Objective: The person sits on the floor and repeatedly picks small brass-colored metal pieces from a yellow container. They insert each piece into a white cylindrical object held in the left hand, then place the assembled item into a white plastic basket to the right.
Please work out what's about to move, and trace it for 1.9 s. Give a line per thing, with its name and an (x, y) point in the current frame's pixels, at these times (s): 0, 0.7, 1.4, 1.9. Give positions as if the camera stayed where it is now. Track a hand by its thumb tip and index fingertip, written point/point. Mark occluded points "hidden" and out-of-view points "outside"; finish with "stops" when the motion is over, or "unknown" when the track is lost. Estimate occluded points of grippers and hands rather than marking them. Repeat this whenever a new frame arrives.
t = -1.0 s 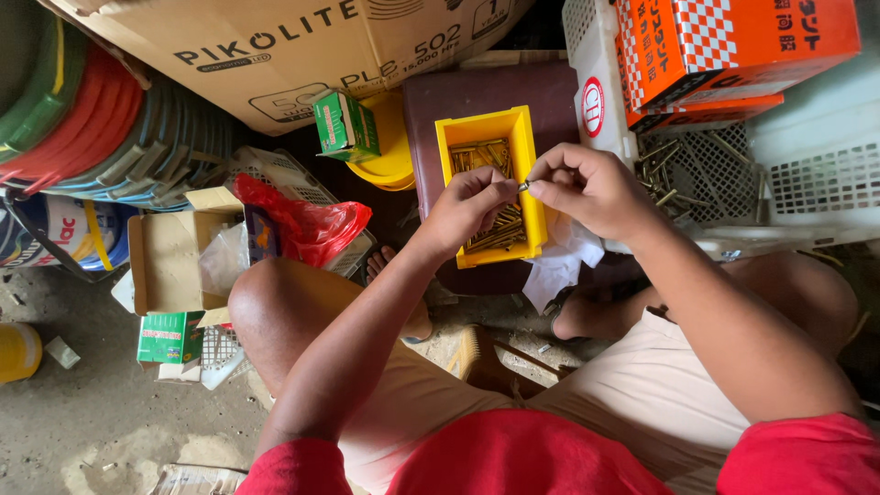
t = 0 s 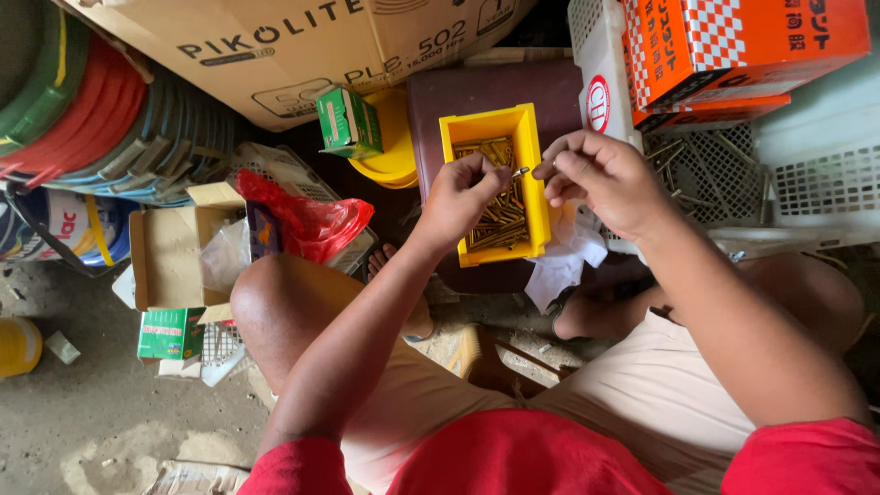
right hand: (561, 157)/(550, 155) (539, 175)/(535, 158) (541, 174)/(538, 171) (538, 177)/(538, 171)

